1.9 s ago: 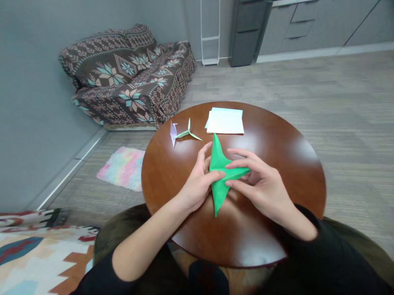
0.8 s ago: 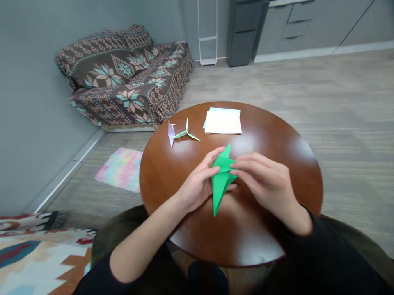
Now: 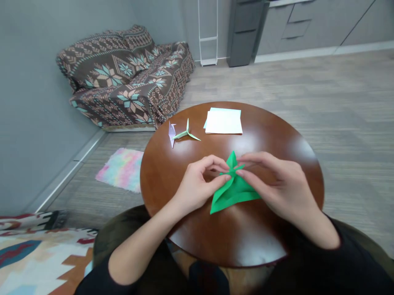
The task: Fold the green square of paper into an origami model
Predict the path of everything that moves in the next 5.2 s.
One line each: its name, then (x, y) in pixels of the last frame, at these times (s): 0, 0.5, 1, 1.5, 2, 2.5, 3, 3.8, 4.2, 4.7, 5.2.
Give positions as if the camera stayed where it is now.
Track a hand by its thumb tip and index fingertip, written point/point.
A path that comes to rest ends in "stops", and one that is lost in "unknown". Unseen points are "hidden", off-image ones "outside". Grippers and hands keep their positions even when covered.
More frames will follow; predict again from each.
green origami paper: (233, 187) (227, 173) (224, 179) (230, 191) (232, 187) (237, 189) (234, 192) (228, 191) (234, 189) (232, 190) (210, 162)
left hand: (231, 176)/(229, 172) (226, 167)/(224, 163) (231, 169)/(232, 167) (236, 182)/(231, 176) (230, 171)/(227, 172) (229, 174)/(228, 172) (227, 170)/(223, 168) (233, 173)/(225, 168) (234, 175)/(227, 166) (230, 172)/(227, 171) (212, 156)/(207, 155)
right hand: (243, 170)/(239, 163) (236, 170)/(238, 157) (239, 168)/(236, 169) (234, 172)/(234, 175) (232, 177)/(230, 175) (234, 175)/(233, 179) (232, 176)/(232, 179) (232, 177)/(233, 178) (230, 173)/(234, 175) (233, 172)/(233, 178) (228, 173)/(227, 165)

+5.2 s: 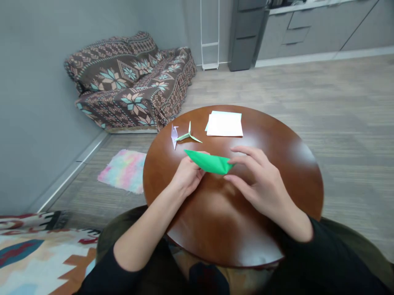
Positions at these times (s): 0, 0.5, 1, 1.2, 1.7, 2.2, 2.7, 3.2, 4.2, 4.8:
green origami paper: (211, 163) (218, 161) (224, 159) (222, 161) (219, 159) (224, 160) (222, 165) (227, 165) (233, 172) (234, 173)
left hand: (213, 157)/(209, 157) (217, 161)/(218, 157) (218, 159)/(221, 157) (220, 162)/(219, 157) (221, 164)/(215, 158) (215, 163)/(220, 159) (223, 176)/(211, 145) (227, 178)/(218, 152) (226, 173)/(224, 153) (231, 177)/(226, 154)
right hand: (229, 174)/(228, 166) (230, 168)/(228, 158) (233, 164)/(228, 156) (232, 166)/(227, 153) (227, 170)/(233, 160) (242, 165)/(239, 167) (239, 173)/(238, 171) (241, 167)/(236, 151) (240, 166)/(233, 153) (238, 169)/(233, 159)

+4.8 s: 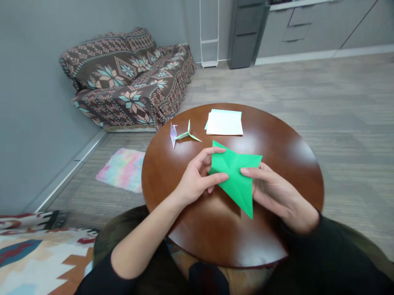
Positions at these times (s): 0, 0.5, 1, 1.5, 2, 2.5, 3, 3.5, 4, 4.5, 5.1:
green origami paper: (234, 173) (234, 174) (233, 176) (228, 168) (225, 173) (226, 174) (230, 171) (229, 170) (230, 170) (233, 175) (232, 176)
left hand: (231, 177)/(226, 153) (230, 175)/(224, 152) (230, 175)/(225, 151) (219, 162)/(213, 142) (225, 179)/(225, 149) (229, 186)/(225, 151) (232, 185)/(223, 149) (230, 177)/(221, 147) (224, 168)/(220, 145) (216, 162)/(223, 146) (220, 165)/(231, 156)
right hand: (239, 169)/(233, 159) (237, 168)/(234, 162) (235, 168)/(225, 163) (244, 165)/(247, 152) (239, 172)/(237, 169) (238, 180)/(236, 168) (240, 169)/(240, 152) (238, 165)/(236, 157) (240, 164)/(242, 151) (242, 166)/(243, 157) (243, 169)/(245, 166)

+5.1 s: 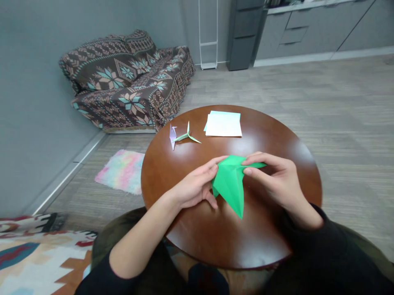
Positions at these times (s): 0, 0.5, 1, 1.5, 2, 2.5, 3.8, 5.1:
green origami paper: (231, 178) (233, 171) (226, 159) (226, 163) (225, 163) (223, 162) (228, 184) (232, 190)
left hand: (219, 166)/(230, 158) (225, 182)/(238, 173) (222, 164)/(218, 163) (227, 174)/(220, 170) (231, 175)/(222, 171) (230, 172)/(213, 163) (220, 201)/(230, 158) (226, 194)/(220, 153)
right hand: (242, 170)/(243, 168) (251, 159)/(250, 163) (242, 166)/(243, 168) (237, 169)/(239, 170) (226, 176)/(238, 175) (221, 179)/(233, 178) (242, 178)/(250, 164) (235, 184)/(236, 164)

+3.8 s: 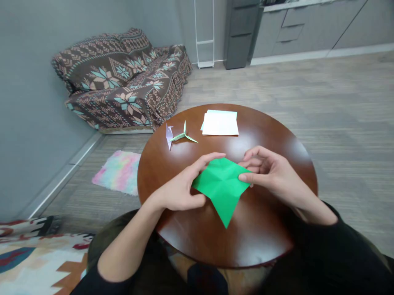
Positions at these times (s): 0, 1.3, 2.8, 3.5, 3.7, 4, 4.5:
green origami paper: (223, 184) (228, 189) (220, 160) (220, 163) (218, 165) (217, 165) (220, 164)
left hand: (216, 201)/(225, 158) (222, 194)/(216, 152) (189, 149)/(203, 149) (202, 163)/(203, 158) (198, 160)/(202, 157) (200, 162)/(199, 155) (203, 164)/(203, 160)
right hand: (238, 177)/(246, 163) (231, 184)/(232, 164) (232, 172)/(235, 152) (239, 175)/(233, 155) (239, 177)/(232, 159) (241, 178)/(231, 163) (238, 177)/(232, 162)

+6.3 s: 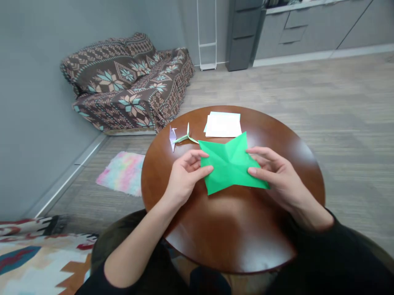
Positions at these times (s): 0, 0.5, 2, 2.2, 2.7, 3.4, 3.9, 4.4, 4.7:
green origami paper: (228, 165) (229, 159) (228, 163) (227, 164) (227, 163) (229, 162) (233, 187) (246, 202) (242, 189)
left hand: (214, 168)/(206, 158) (217, 170)/(209, 151) (218, 172)/(214, 159) (220, 174)/(215, 160) (218, 170)/(214, 162) (213, 165)/(208, 154) (222, 173)/(215, 174) (220, 165)/(231, 180) (232, 181)/(228, 175)
right hand: (246, 169)/(246, 154) (244, 168)/(248, 155) (240, 173)/(242, 157) (238, 174)/(240, 163) (240, 172)/(243, 165) (247, 167)/(250, 167) (247, 182)/(245, 169) (238, 178)/(239, 189) (239, 170)/(238, 176)

